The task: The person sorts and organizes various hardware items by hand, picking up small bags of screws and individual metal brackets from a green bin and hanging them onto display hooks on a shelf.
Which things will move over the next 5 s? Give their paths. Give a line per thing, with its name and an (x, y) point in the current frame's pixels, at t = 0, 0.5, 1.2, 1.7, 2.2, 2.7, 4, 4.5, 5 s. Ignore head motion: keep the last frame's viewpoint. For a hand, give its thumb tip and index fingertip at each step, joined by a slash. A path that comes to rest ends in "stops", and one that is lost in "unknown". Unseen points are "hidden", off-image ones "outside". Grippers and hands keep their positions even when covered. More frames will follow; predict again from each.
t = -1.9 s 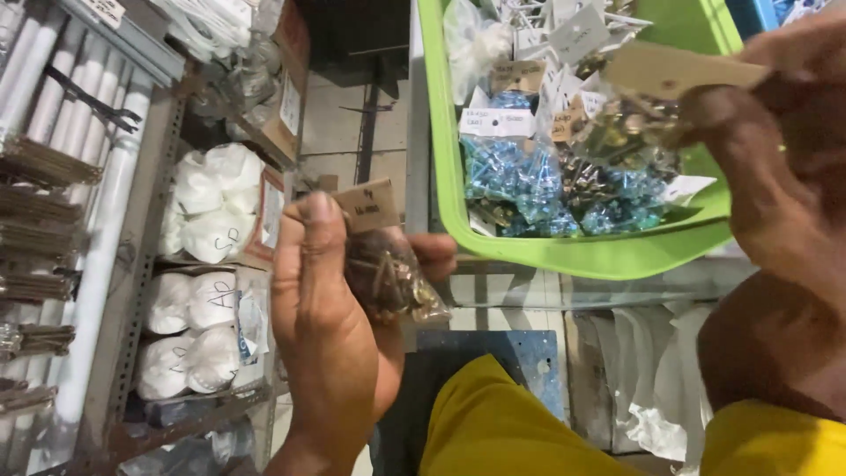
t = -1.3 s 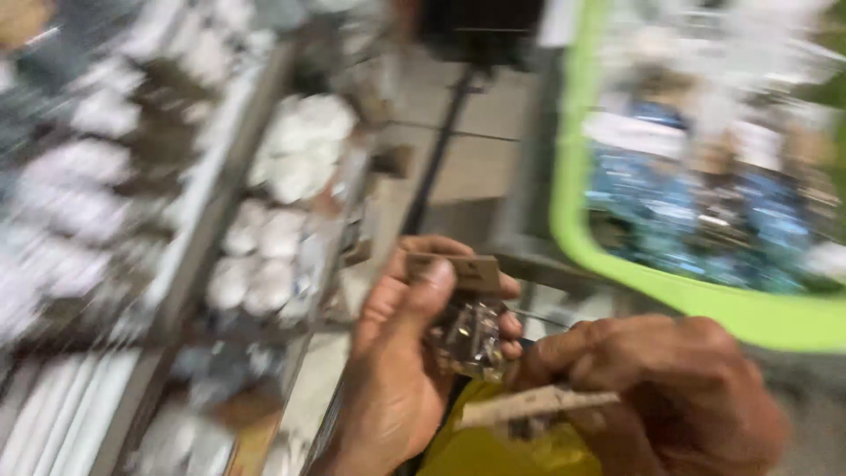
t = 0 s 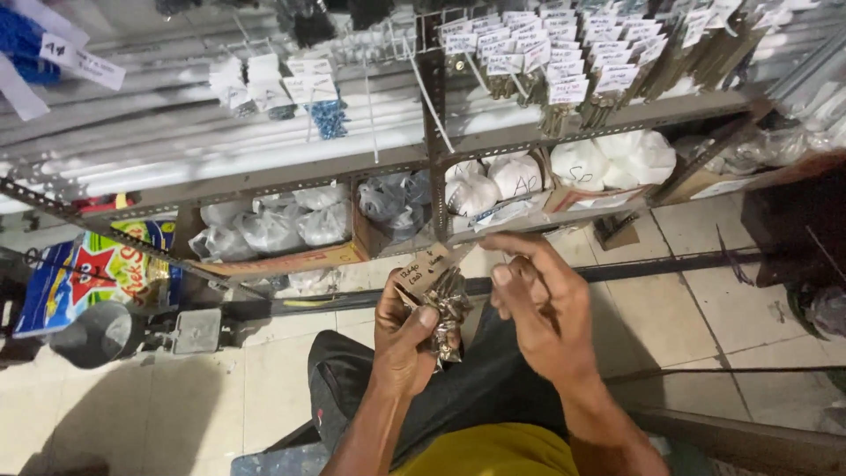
bronze screw bag with brown label: (440, 338) (413, 328) (393, 311) (367, 313) (371, 321) (367, 313) (372, 216) (370, 181) (368, 155)
bronze screw bag with brown label: (438, 284) (429, 285) (416, 268) (378, 215) (359, 184) (364, 127) (341, 71) stops
left hand: (433, 311)/(426, 269) (420, 303)/(409, 298) (419, 292)/(399, 279) (368, 286)/(373, 279) (370, 289)/(374, 285) (353, 291)/(368, 289) (355, 211)/(363, 209) (352, 168)/(364, 179) (354, 146)/(364, 153)
right hand: (496, 277)/(481, 250) (448, 267)/(448, 284) (433, 255)/(432, 266) (400, 193)/(401, 205) (380, 164)/(382, 171) (388, 113)/(383, 113) (393, 202)/(388, 208) (384, 161)/(386, 166) (379, 138)/(378, 142)

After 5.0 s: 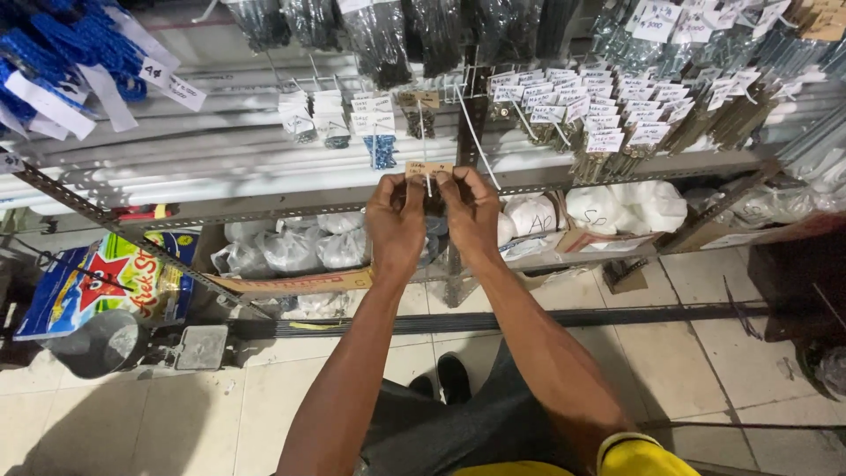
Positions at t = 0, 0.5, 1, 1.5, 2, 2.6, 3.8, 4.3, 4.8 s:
bronze screw bag with brown label: (431, 186) (426, 130) (425, 118) stops
blue screw bag with white label: hidden hidden hidden outside outside outside (753, 385) (575, 362) (506, 389)
left hand: (416, 178)/(423, 184) (418, 256)/(408, 233) (444, 329)/(442, 316) unknown
right hand: (439, 172)/(437, 176) (438, 123)/(435, 128) (451, 173)/(451, 162) (626, 332)/(604, 312) outside outside unknown

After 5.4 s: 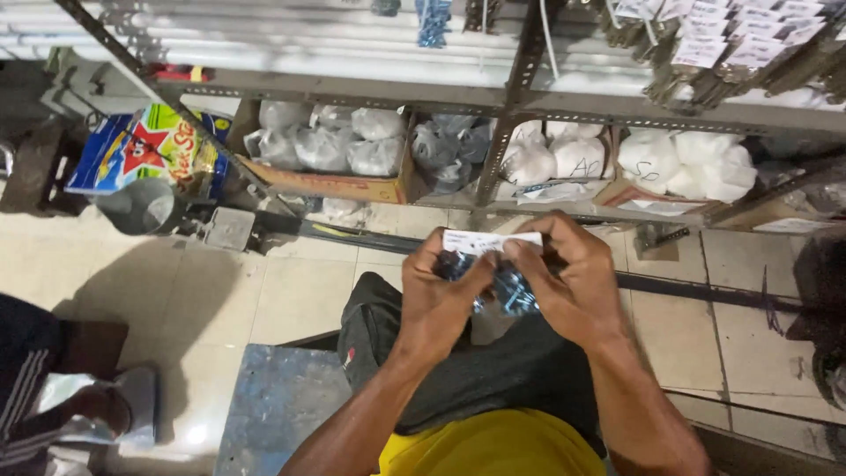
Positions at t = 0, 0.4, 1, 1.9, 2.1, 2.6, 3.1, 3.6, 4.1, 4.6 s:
blue screw bag with white label: (463, 260) (438, 217) (400, 223) (434, 237) (437, 239) (446, 226) (448, 224) (512, 190) (551, 113) (548, 81)
blue screw bag with white label: (516, 275) (486, 215) (452, 163) (555, 117) (550, 109) (537, 54) (535, 13) stops
left hand: (496, 254)/(486, 250) (462, 196)/(455, 185) (361, 207)/(403, 196) (406, 212)/(437, 217) (414, 214)/(442, 218) (412, 199)/(440, 212) (442, 200)/(446, 210) (498, 163)/(512, 160) (537, 97)/(539, 112) (533, 68)/(536, 82)
right hand: (515, 240)/(511, 245) (494, 192)/(498, 213) (464, 148)/(475, 167) (577, 102)/(568, 112) (574, 98)/(566, 105) (554, 35)/(550, 45) (557, 31)/(566, 24) (535, 176)/(535, 188) (577, 94)/(566, 104) (568, 62)/(560, 73)

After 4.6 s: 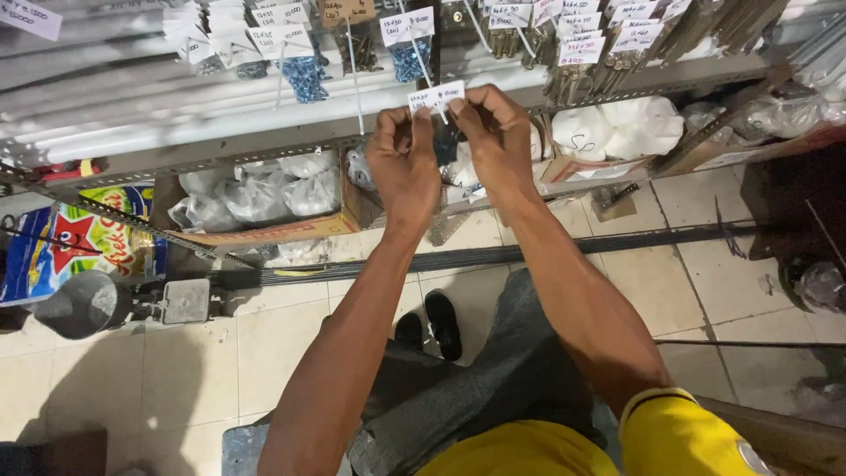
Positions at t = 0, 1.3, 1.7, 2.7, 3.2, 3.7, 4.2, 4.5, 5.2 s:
blue screw bag with white label: (440, 119) (436, 88) stops
small blue screw bag with tan label: hidden hidden hidden hidden outside outside (670, 390) (582, 369) (519, 369)
bronze screw bag with brown label: hidden hidden hidden outside hidden hidden hidden (698, 394) (485, 376)
left hand: (420, 110)/(427, 123) (474, 367)/(476, 354) (543, 385)/(549, 376) outside outside outside (674, 381)/(689, 364) (576, 378)/(580, 360) (469, 368)/(492, 337)
right hand: (452, 100)/(447, 112) (488, 137)/(485, 137) (721, 370)/(663, 336) outside outside unknown

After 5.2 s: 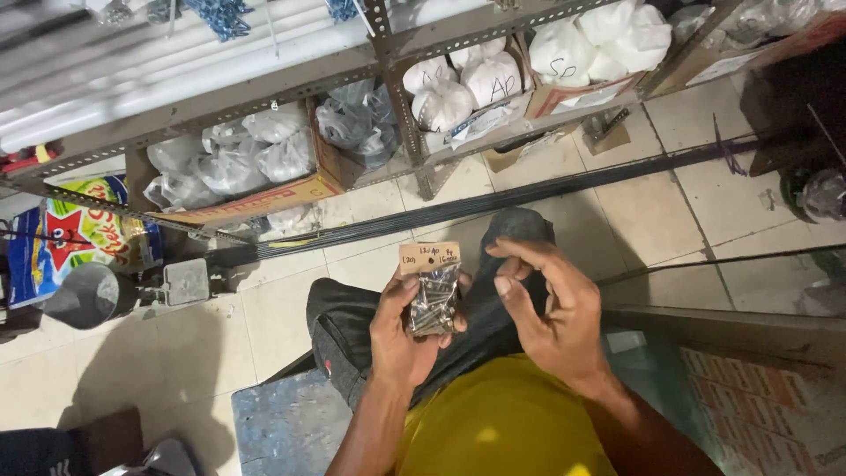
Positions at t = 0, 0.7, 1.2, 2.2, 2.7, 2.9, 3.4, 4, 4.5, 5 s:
small blue screw bag with tan label: (459, 274) (414, 283) (368, 277) (332, 267) (299, 220) (285, 216) (312, 221) (381, 214) (390, 233) (304, 183)
bronze screw bag with brown label: (431, 288) (440, 296) (403, 279) (269, 81) (268, 45) (270, 31) outside stops
left hand: (416, 283)/(441, 254) (434, 290)/(432, 261) (393, 267)/(381, 268) (333, 254)/(332, 257) (262, 215)/(293, 215) (239, 215)/(277, 211) (277, 216)/(301, 218) (364, 241)/(360, 196) (370, 248)/(358, 225) (267, 175)/(288, 184)
right hand: (501, 276)/(496, 245) (466, 273)/(466, 270) (404, 257)/(406, 261) (281, 62)/(290, 72) (277, 19)/outside unknown

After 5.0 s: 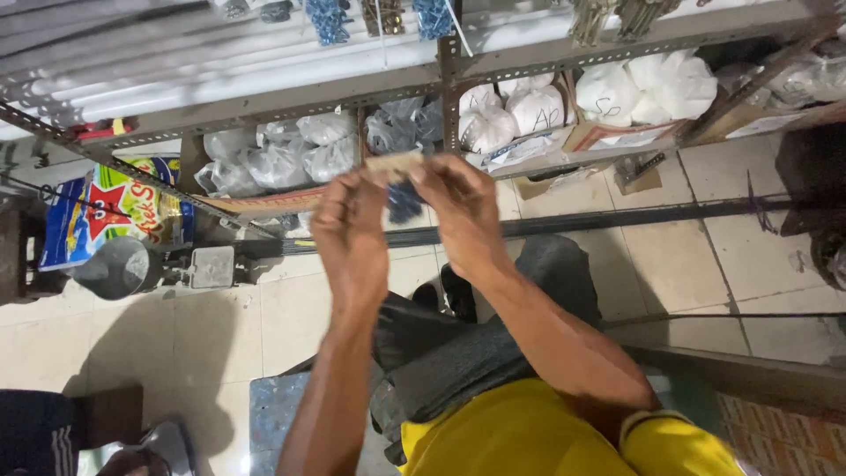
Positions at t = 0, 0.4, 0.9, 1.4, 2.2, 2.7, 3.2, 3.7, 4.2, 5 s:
small blue screw bag with tan label: (399, 186) (301, 77) (307, 62) (323, 24) outside hidden hidden hidden hidden hidden
bronze screw bag with brown label: hidden hidden hidden hidden hidden outside outside outside outside (683, 342)
left hand: (373, 175)/(388, 185) (279, 60)/(280, 71) (280, 36)/(279, 68) outside/(273, 26) (304, 15)/outside (544, 324)/(536, 288) outside outside outside (679, 281)/(707, 317)
right hand: (410, 172)/(405, 174) (327, 106)/(339, 65) (338, 105)/(345, 69) (417, 178)/(409, 165) (513, 249)/(497, 246) outside/(761, 379) outside outside outside unknown

